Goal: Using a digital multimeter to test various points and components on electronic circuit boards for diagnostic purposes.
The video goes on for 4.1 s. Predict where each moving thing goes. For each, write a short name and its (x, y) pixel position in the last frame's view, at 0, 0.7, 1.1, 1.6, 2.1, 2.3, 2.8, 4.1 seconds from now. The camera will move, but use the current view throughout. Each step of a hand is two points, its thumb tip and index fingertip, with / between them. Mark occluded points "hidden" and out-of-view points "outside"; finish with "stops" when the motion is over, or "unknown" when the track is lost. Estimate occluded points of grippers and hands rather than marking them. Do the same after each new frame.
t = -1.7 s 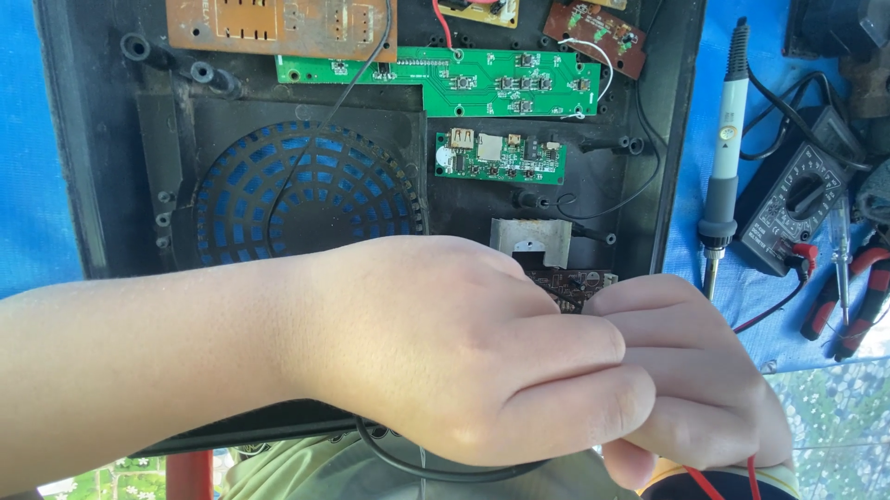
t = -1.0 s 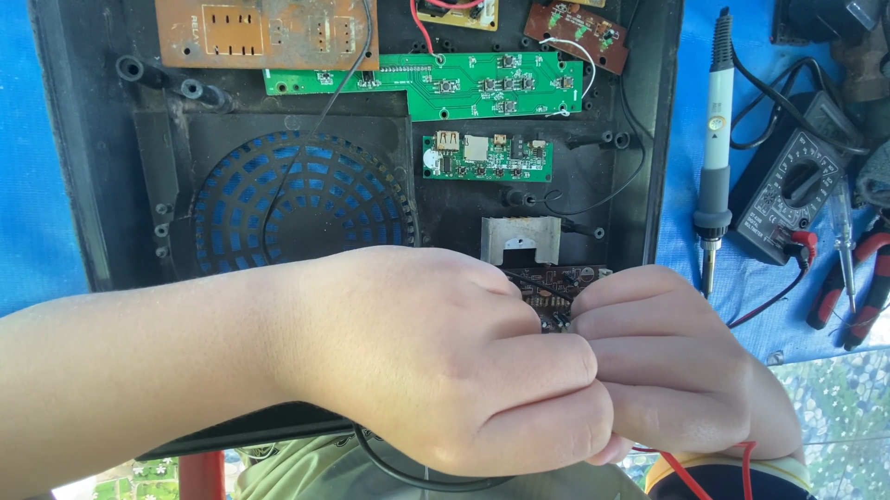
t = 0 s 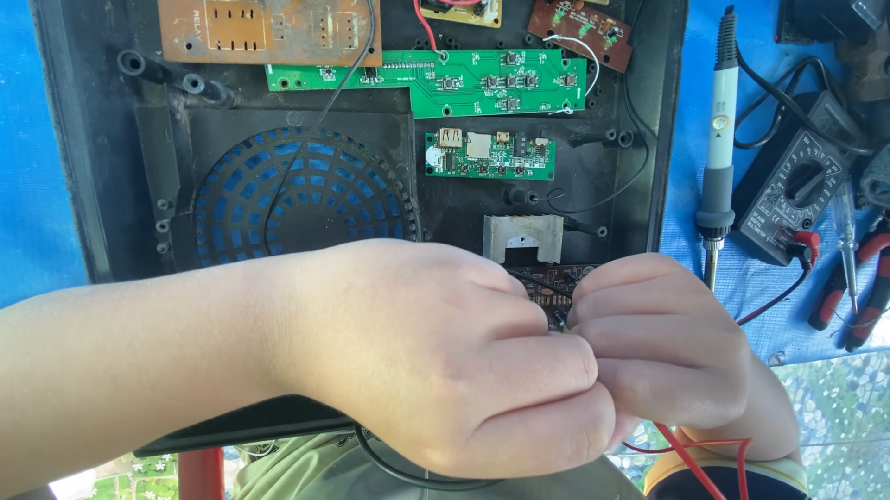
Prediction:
red multimeter test probe: hidden (547, 350) (434, 375) (447, 375) (454, 367) (453, 376) (450, 361) (448, 320)
left hand: (589, 401)/(572, 394) (371, 315)/(420, 307) (281, 462)/(334, 431) (354, 452)/(379, 458) (363, 446)/(387, 451) (368, 436)/(387, 441) (372, 420)/(400, 413) (373, 396)/(405, 387)
right hand: (583, 392)/(606, 380) (621, 400)/(601, 344) (465, 419)/(453, 382) (485, 418)/(477, 382) (495, 386)/(488, 362) (484, 413)/(482, 382) (483, 372)/(480, 361) (446, 296)/(455, 302)

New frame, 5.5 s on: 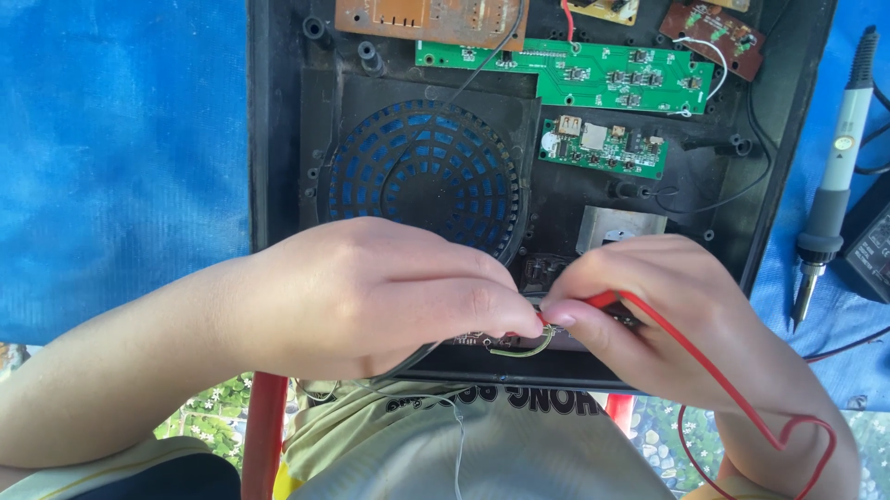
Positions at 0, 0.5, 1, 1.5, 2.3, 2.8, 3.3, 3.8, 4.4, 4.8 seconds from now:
red multimeter test probe: (598, 300) (542, 329) (540, 329) (540, 325) (534, 311) (532, 313) (526, 345) (534, 339) (526, 335) (521, 320)
left hand: (476, 305)/(527, 328) (472, 289)/(526, 313) (459, 272)/(521, 295) (470, 282)/(520, 292) (483, 272)/(528, 282) (484, 274)/(530, 282) (464, 263)/(532, 275) (469, 269)/(527, 279) (458, 269)/(521, 272) (475, 277)/(522, 270)
right hand: (548, 311)/(551, 316) (573, 328)/(565, 326) (572, 336)/(559, 329) (573, 327)/(562, 327) (551, 296)/(554, 298) (542, 303)/(552, 310) (544, 386)/(552, 366) (566, 349)/(554, 349) (544, 339)/(545, 342) (538, 300)/(543, 318)

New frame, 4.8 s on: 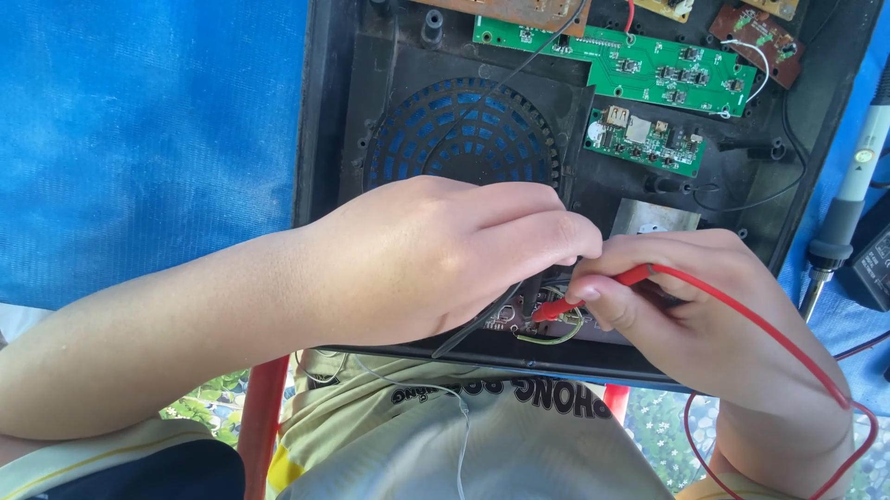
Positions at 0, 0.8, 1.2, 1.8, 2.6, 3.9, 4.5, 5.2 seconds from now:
red multimeter test probe: (559, 307) (597, 310) (553, 329) (533, 346) (557, 313) (529, 374) (511, 376) (490, 378)
black multimeter test probe: (530, 289) (528, 278) (514, 270) (480, 336) (454, 204) hidden (480, 390) (439, 384)
left hand: (525, 259)/(579, 254) (495, 238)/(569, 244) (512, 226)/(569, 219) (502, 265)/(565, 297) (484, 202)/(533, 208) (496, 423)/(451, 406) (436, 395)/(458, 397) (392, 448)/(341, 451)
right hand: (581, 288)/(579, 306) (660, 267)/(620, 301) (621, 368)/(583, 347) (587, 386)/(554, 356) (609, 344)/(581, 326) (557, 444)/(545, 396) (541, 432)/(511, 379) (517, 460)/(496, 407)

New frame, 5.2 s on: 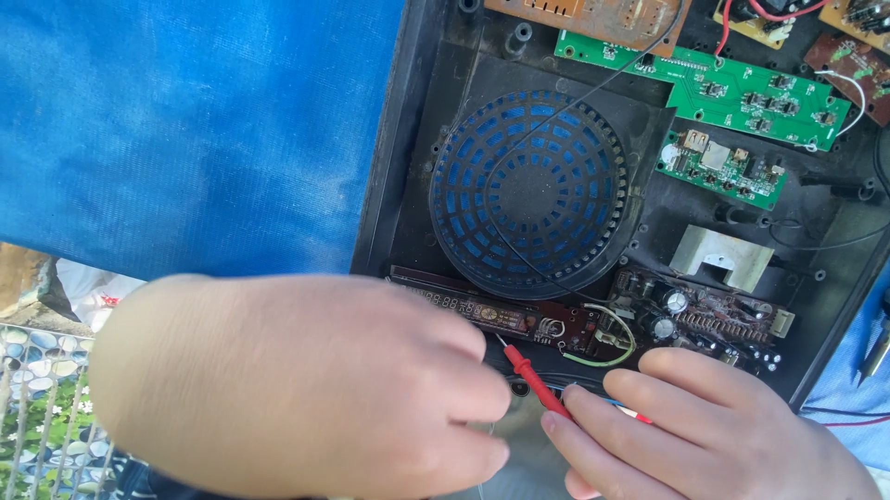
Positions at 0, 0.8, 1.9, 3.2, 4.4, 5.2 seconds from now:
red multimeter test probe: (542, 392) (524, 388) (526, 402) (502, 376) (491, 369) (490, 379)
black multimeter test probe: (504, 393) (462, 382) (372, 382) (342, 371) (386, 353) (388, 349)
left hand: (450, 449)/(403, 446) outside/(494, 449) (385, 412)/(420, 351) (294, 499)/(359, 404) (350, 475)/(402, 395) (340, 471)/(398, 396)
right hand: (565, 478)/(548, 422) (532, 472)/(536, 418) (560, 462)/(548, 427) (524, 425)/(528, 392) (506, 427)/(507, 391) (514, 432)/(508, 401)

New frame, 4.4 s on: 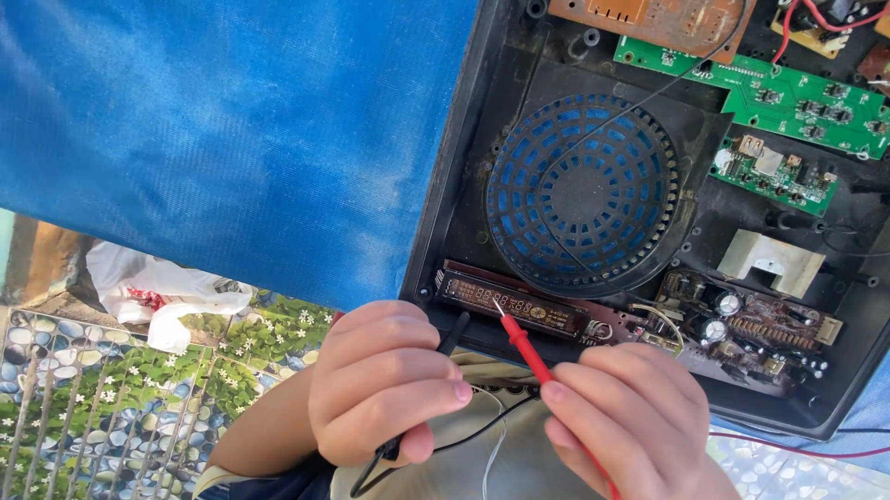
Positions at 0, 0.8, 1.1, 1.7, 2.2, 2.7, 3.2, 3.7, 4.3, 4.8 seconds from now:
red multimeter test probe: (537, 365) (536, 375) (550, 391) (539, 392) (590, 386) (613, 397) (600, 395) (593, 393) (577, 387) (629, 396)
black multimeter test probe: (448, 343) (450, 339) (447, 340) (444, 343) (446, 351) (484, 351) (489, 349) stops
left hand: (421, 457)/(459, 385) (412, 453)/(455, 386) (413, 454)/(456, 386) (418, 462)/(460, 390) (430, 478)/(462, 399) (477, 479)/(500, 407) (480, 470)/(502, 397) (480, 470)/(502, 397) (476, 469)/(506, 390) (477, 463)/(504, 390)
right hand: (553, 423)/(553, 387) (562, 428)/(554, 397) (588, 443)/(574, 412) (563, 453)/(559, 420) (621, 446)/(615, 411) (646, 456)/(639, 426) (625, 449)/(628, 419) (614, 449)/(610, 419) (591, 439)/(595, 411) (671, 460)/(657, 428)

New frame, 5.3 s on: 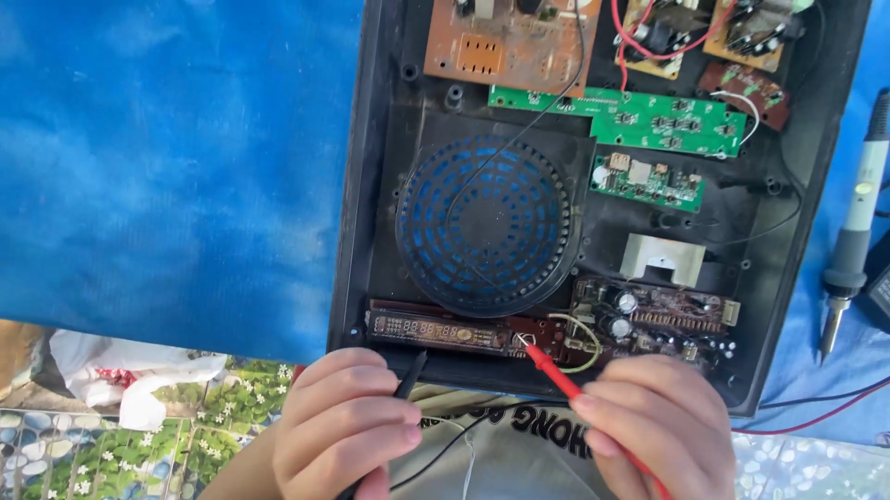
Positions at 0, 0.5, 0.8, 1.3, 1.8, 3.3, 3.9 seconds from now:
red multimeter test probe: (562, 381) (738, 256) outside outside (874, 70) (851, 111) (842, 117)
black multimeter test probe: (409, 379) (480, 435) (756, 113) (806, 27) (833, 6) (796, 80) hidden
left hand: (377, 481)/(416, 433) (509, 493)/(585, 372) (766, 155)/(831, 110) (794, 28)/(885, 13) (747, 53)/(830, 27) (781, 94)/(822, 72) (763, 109)/(797, 86)
right hand: (594, 432)/(580, 401) (813, 290)/(775, 271) outside outside outside/(877, 86) outside/(860, 129) outside/(853, 126)

